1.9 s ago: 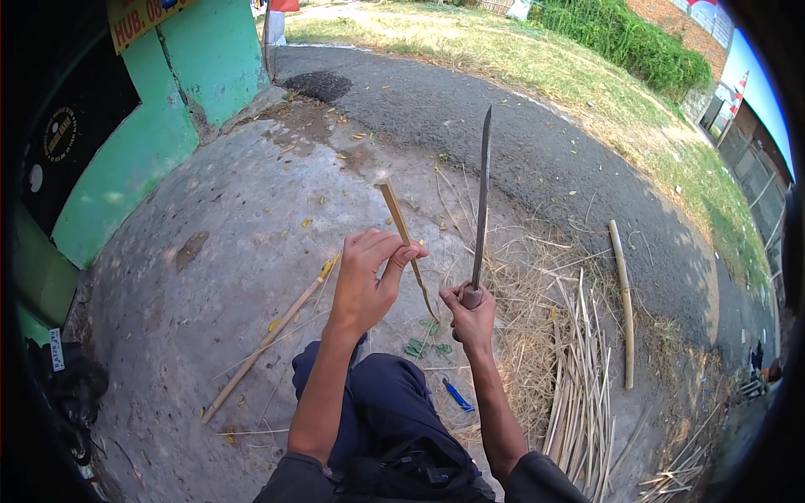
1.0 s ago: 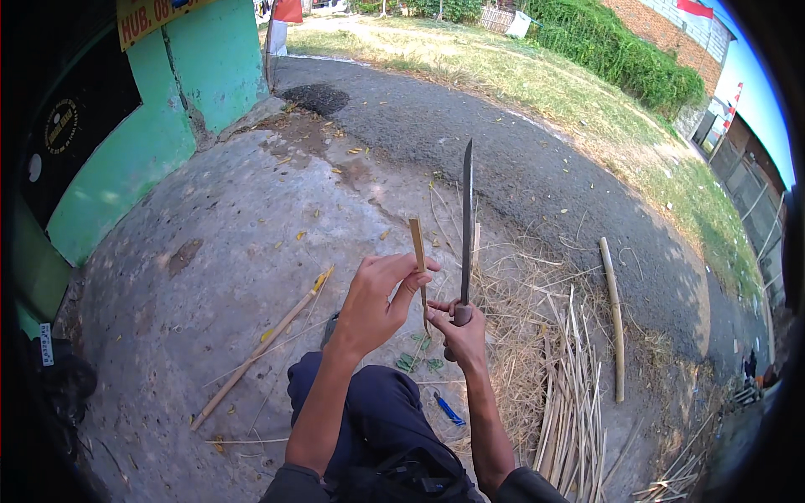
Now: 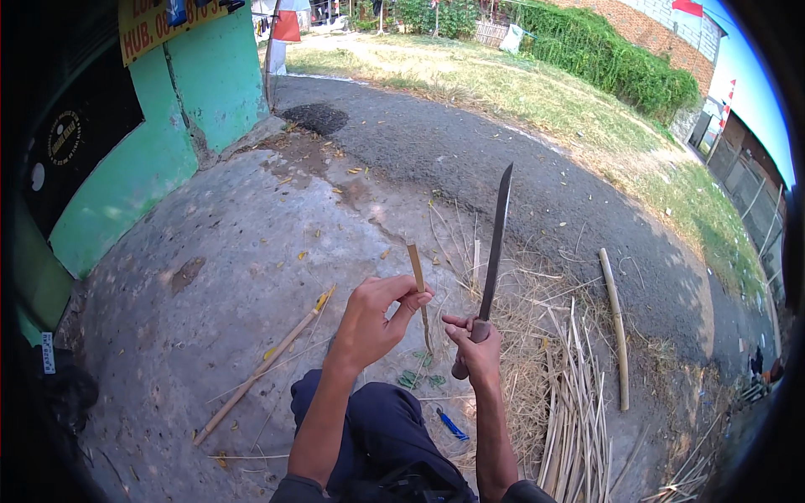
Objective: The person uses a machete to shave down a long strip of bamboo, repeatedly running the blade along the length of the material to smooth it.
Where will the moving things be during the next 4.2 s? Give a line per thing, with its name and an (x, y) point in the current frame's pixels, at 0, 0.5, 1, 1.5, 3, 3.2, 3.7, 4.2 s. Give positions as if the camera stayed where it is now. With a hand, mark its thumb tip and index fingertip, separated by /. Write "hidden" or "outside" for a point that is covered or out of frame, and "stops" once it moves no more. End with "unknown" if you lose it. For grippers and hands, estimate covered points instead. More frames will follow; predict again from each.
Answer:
machete with brown handle: (493, 267) (493, 245) (501, 250) (496, 261) (543, 250) (549, 258) (530, 244) (529, 273)
long thin bamboo strip: (423, 304) (428, 307) (429, 313) (428, 315) (434, 313) (439, 313) (433, 312) (401, 311)
left hand: (424, 295)/(426, 291) (430, 295)/(430, 291) (435, 303)/(433, 296) (430, 303)/(434, 293) (437, 306)/(435, 294) (440, 307)/(436, 296) (439, 306)/(440, 289) (382, 260)/(404, 266)
right hand: (449, 328)/(467, 329) (433, 315)/(454, 318) (438, 315)/(458, 321) (442, 315)/(461, 320) (440, 308)/(466, 321) (445, 310)/(471, 321) (447, 307)/(470, 313) (469, 309)/(484, 317)

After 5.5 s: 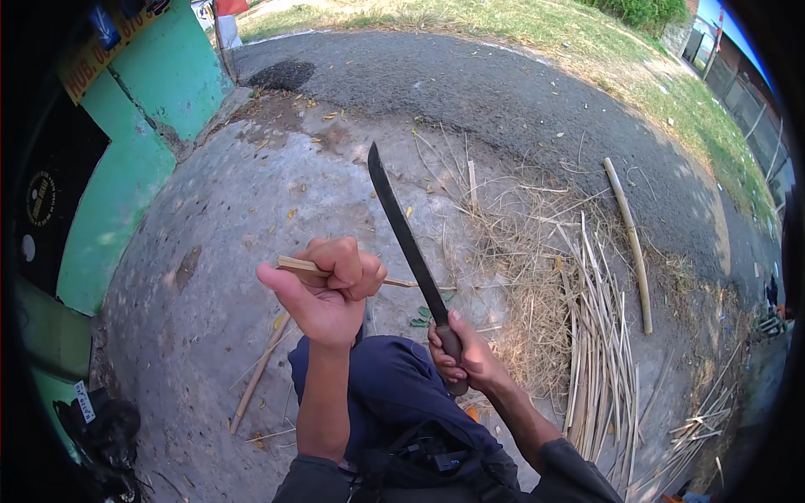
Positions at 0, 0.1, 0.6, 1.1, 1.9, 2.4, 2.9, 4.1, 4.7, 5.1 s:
machete with brown handle: (416, 262) (414, 262) (395, 264) (403, 276) (387, 262) (395, 265) (386, 250) (454, 206) (420, 207) (407, 267)
long thin bamboo strip: (377, 280) (379, 280) (382, 290) (371, 292) (359, 278) (356, 280) (347, 270) (371, 288) (363, 275) (358, 308)
left hand: (238, 278)/(326, 286) (239, 280)/(326, 287) (277, 322)/(329, 301) (256, 308)/(311, 303) (242, 289)/(304, 291) (242, 289)/(301, 291) (231, 273)/(289, 280) (229, 315)/(366, 321) (348, 243)/(373, 264) (343, 310)/(352, 330)
right hand: (456, 307)/(441, 346) (451, 308)/(437, 347) (440, 306)/(443, 345) (434, 304)/(446, 337) (425, 309)/(428, 343) (418, 302)/(423, 331) (411, 297)/(406, 325) (428, 291)/(450, 288) (406, 285)/(421, 285) (442, 320)/(432, 344)

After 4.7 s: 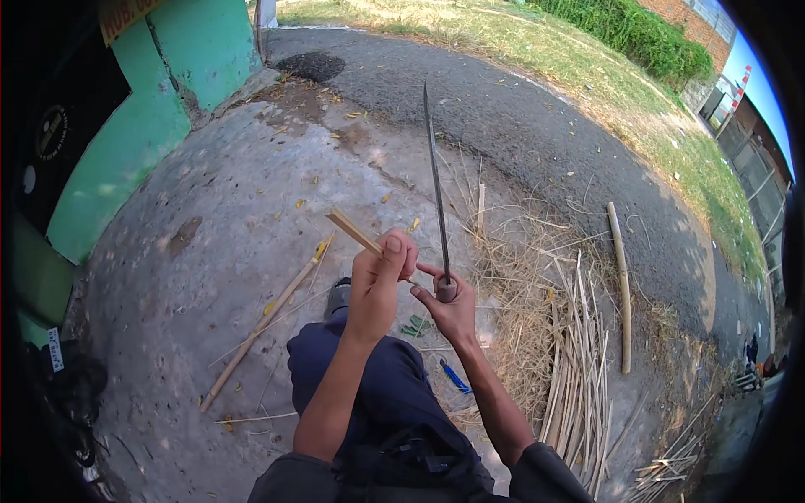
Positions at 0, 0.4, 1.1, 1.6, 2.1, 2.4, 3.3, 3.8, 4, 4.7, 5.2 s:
machete with brown handle: (441, 220) (420, 274) (387, 283) (383, 275) (395, 278) (404, 291) (419, 300) (428, 305) (403, 296) (432, 319) (433, 313)
long thin bamboo strip: (400, 272) (389, 302) (384, 313) (376, 309) (358, 295) (360, 283) (369, 278) (366, 266) (346, 271) (358, 262) (375, 241)
left hand: (395, 239)/(408, 263) (383, 300)/(374, 323) (362, 316)/(360, 330) (344, 309)/(355, 327) (299, 281)/(328, 311) (306, 265)/(333, 297) (308, 253)/(331, 285) (308, 232)/(328, 268) (290, 240)/(312, 274) (311, 222)/(328, 261) (333, 196)/(346, 238)
right hand: (416, 291)/(430, 293) (448, 327)/(432, 351) (419, 334)/(421, 360) (412, 324)/(413, 352) (407, 313)/(407, 338) (412, 315)/(412, 336) (426, 323)/(427, 346) (432, 324)/(433, 343) (419, 324)/(421, 345) (439, 339)/(439, 357) (441, 330)/(439, 349)

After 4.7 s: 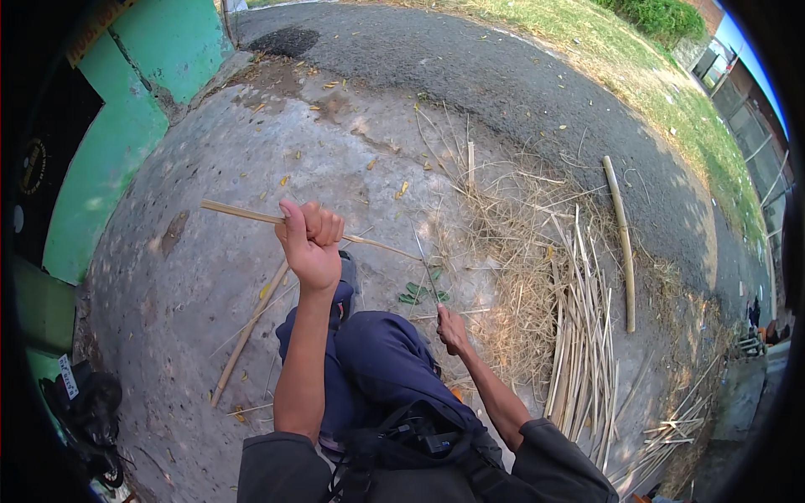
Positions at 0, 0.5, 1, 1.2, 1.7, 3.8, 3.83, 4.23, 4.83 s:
machete with brown handle: (433, 284) (434, 277) (431, 260) (444, 266) (443, 287) (650, 289) (657, 294) (646, 289) (594, 258)
long thin bamboo strip: (337, 235) (353, 209) (361, 168) (369, 161) hidden (445, 247) (459, 244) (466, 253) (446, 268)
left hand: (280, 197)/(306, 237) (301, 165)/(323, 209) (330, 119)/(342, 167) (329, 113)/(340, 162) unknown
right hand: (441, 304)/(443, 323) (443, 294)/(442, 315) (438, 282)/(438, 301) (444, 291)/(443, 310) (448, 310)/(446, 329) (612, 270)/(614, 287) (620, 273)/(621, 289) (624, 270)/(620, 281) (570, 242)/(569, 246)

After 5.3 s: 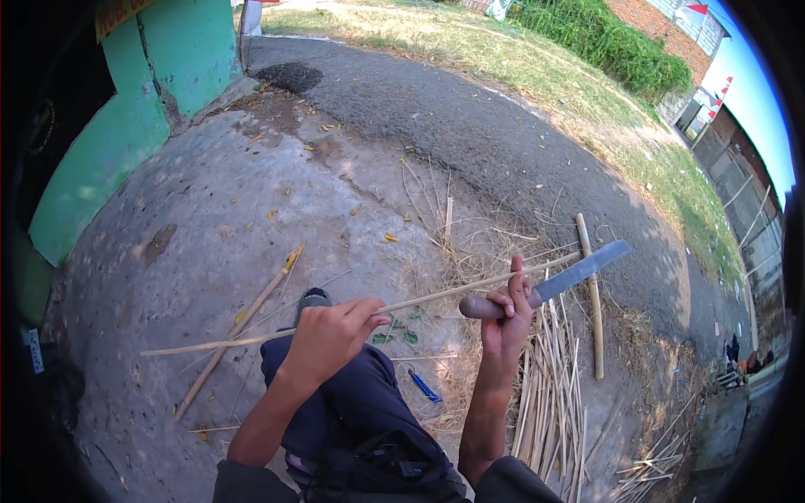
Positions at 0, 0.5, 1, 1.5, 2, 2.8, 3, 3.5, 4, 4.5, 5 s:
machete with brown handle: (550, 287) (475, 265) (433, 283) (435, 279) (424, 287) (529, 273) (530, 284) (542, 318) (565, 304) (577, 267) (423, 284)
long thin bamboo strip: (375, 312) (377, 328) (370, 355) (382, 356) (381, 360) (352, 365) (360, 373) (348, 303) (364, 320) (379, 283) (430, 318)
left hand: (384, 321)/(378, 309) (388, 329)/(378, 337) (386, 349)/(373, 360) (394, 353)/(382, 365) (392, 358)/(378, 372) (373, 355)/(361, 362) (394, 356)/(379, 361) (387, 296)/(404, 267) (304, 333)/(300, 308) (345, 305)/(340, 315) (407, 338)/(404, 337)
right hand: (527, 276)/(525, 283) (476, 333)/(470, 337) (449, 334)/(459, 331) (448, 337)/(459, 332) (451, 335)/(461, 330) (514, 307)/(507, 327) (496, 311)/(498, 321) (523, 304)/(521, 314) (554, 284)/(549, 279) (551, 291)/(539, 294) (444, 340)/(452, 339)

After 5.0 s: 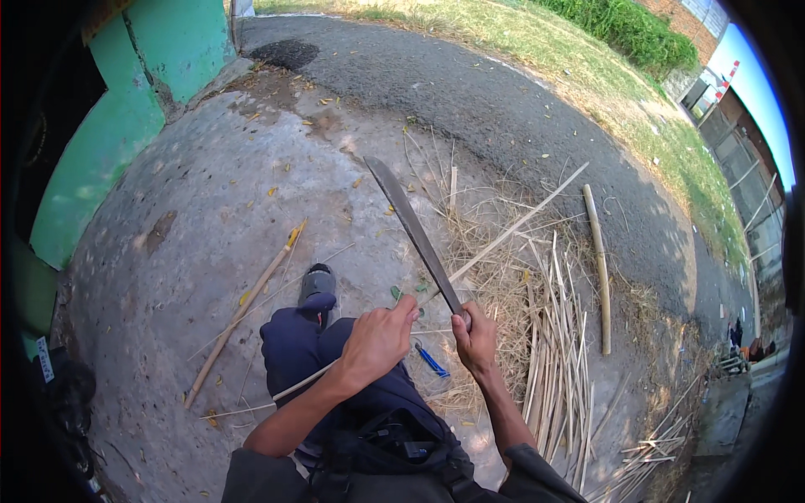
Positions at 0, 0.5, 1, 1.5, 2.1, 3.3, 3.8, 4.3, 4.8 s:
machete with brown handle: (429, 257) (438, 252) (466, 230) (471, 237) (433, 249) (403, 263) (407, 270) (424, 280) (418, 277)
long thin bamboo strip: (436, 293) (442, 300) (429, 310) (427, 313) (384, 337) (366, 263) (365, 266) (372, 270) (372, 263)
left hand: (413, 314)/(409, 314) (404, 333)/(400, 332) (395, 343)/(392, 344) (394, 345)/(389, 343) (369, 346)/(363, 344) (384, 270)/(381, 274) (378, 272)/(376, 277) (387, 275)/(384, 279) (386, 271)/(385, 274)
right hand: (451, 315)/(459, 314) (459, 310)/(466, 306) (467, 295)/(473, 297) (474, 293)/(472, 302) (453, 313)/(453, 328) (417, 297)/(409, 321) (413, 298)/(411, 319) (428, 307)/(423, 327) (425, 313)/(421, 334)

